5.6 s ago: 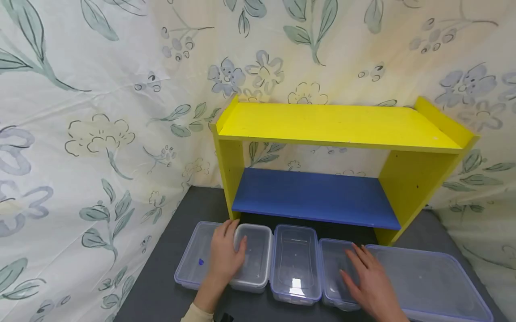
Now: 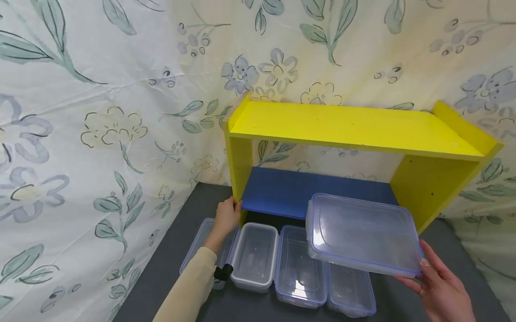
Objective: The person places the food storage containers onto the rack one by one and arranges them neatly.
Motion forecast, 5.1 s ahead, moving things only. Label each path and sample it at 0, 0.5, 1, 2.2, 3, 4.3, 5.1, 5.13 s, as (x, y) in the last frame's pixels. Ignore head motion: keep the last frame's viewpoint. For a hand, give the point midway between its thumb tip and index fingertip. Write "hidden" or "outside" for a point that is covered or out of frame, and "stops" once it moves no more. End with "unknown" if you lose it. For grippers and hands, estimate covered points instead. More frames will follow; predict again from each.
large clear container with blue-rimmed lid: (363, 234) (354, 218) (340, 207) (302, 187) (283, 183) stops
right hand: (427, 250) (411, 234) (387, 224) (338, 193) (316, 189) (332, 196) (343, 233) (345, 234)

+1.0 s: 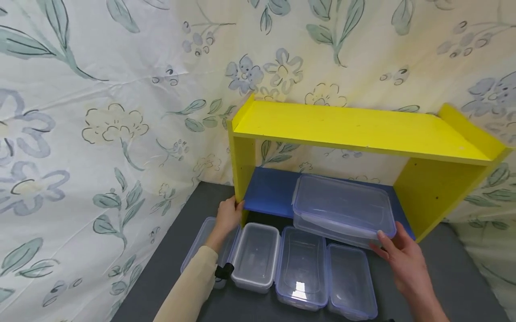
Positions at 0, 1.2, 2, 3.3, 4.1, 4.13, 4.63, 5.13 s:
large clear container with blue-rimmed lid: (343, 210) (304, 189) (285, 184) stops
right hand: (391, 228) (341, 196) (319, 191) (335, 199) (346, 237) (348, 238) (370, 251) (373, 267)

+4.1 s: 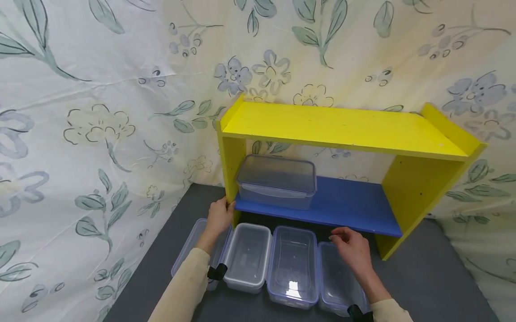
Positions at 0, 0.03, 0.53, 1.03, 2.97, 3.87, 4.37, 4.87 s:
small clear container with blue-rimmed lid: (341, 278) (341, 278) (341, 278) (341, 278) (346, 274) (352, 265) (357, 250) (352, 232)
right hand: (336, 235) (337, 236) (360, 248) (362, 265) (374, 288) (384, 283) (387, 271) (383, 249)

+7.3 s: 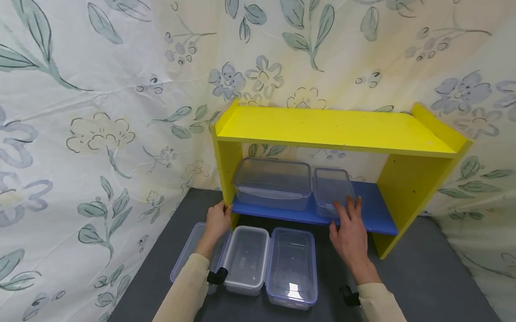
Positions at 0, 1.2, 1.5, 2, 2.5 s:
right hand: (339, 213) (321, 248) (313, 259) (310, 275) (314, 275)

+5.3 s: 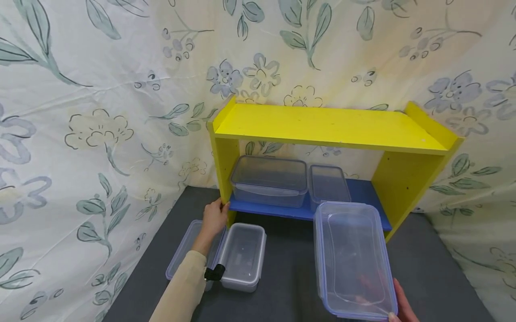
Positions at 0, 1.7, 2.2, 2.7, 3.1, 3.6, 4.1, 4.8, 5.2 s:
medium clear container with blue-rimmed lid: hidden hidden hidden (423, 128) (412, 121) (402, 114) stops

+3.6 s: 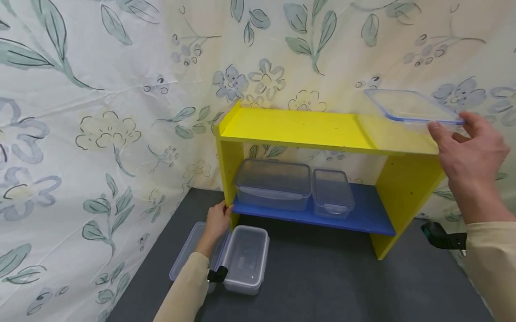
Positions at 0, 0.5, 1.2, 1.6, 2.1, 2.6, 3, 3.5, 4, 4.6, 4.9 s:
small clear container with white-rimmed lid: (247, 259) (247, 259) (247, 259) (247, 259) (247, 259) (246, 260) (246, 259) (253, 263) (261, 270) (279, 273) (285, 268)
right hand: (457, 114) (476, 120) (396, 181) (319, 230) (266, 269) (255, 276) (257, 275) (273, 267) (286, 273) (305, 281) (311, 276)

